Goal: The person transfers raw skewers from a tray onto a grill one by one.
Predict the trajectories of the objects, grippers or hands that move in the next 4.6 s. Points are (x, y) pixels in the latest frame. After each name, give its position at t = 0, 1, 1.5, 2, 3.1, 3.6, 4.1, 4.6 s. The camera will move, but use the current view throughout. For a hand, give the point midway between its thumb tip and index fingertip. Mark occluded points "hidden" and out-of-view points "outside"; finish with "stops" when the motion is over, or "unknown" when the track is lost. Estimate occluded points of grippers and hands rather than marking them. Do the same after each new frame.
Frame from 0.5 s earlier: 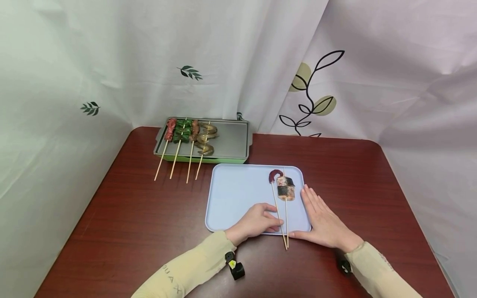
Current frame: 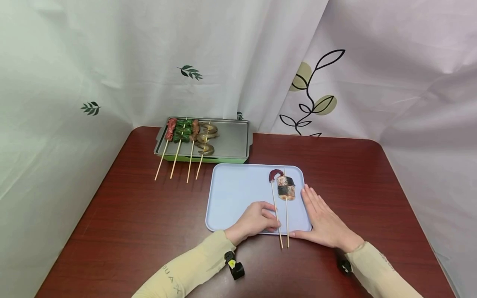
dark red octopus tentacle skewer: (275, 201) (265, 197) (263, 191) (255, 177) (231, 152) (218, 145) stops
left hand: (276, 221) (261, 217) (257, 211) (249, 199) (225, 174) (212, 163) (210, 158) (211, 156)

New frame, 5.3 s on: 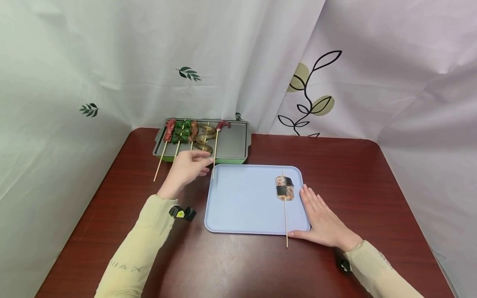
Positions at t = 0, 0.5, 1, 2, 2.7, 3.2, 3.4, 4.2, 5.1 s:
seaweed-wrapped meat roll skewer: (285, 199) (285, 199) (285, 199) (285, 199) (285, 199) (285, 199) (285, 199) (283, 198) (274, 189)
left hand: (207, 158) (215, 164) (224, 175) (249, 204) (277, 220) (285, 222) (286, 222) (282, 220) (269, 212)

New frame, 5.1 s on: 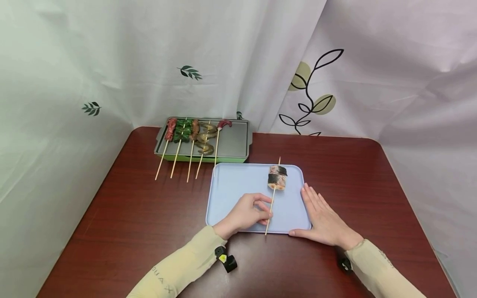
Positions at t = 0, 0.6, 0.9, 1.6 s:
seaweed-wrapped meat roll skewer: (275, 188) (258, 164) (245, 149) hidden
left hand: (270, 211) (253, 189) (240, 172) unknown

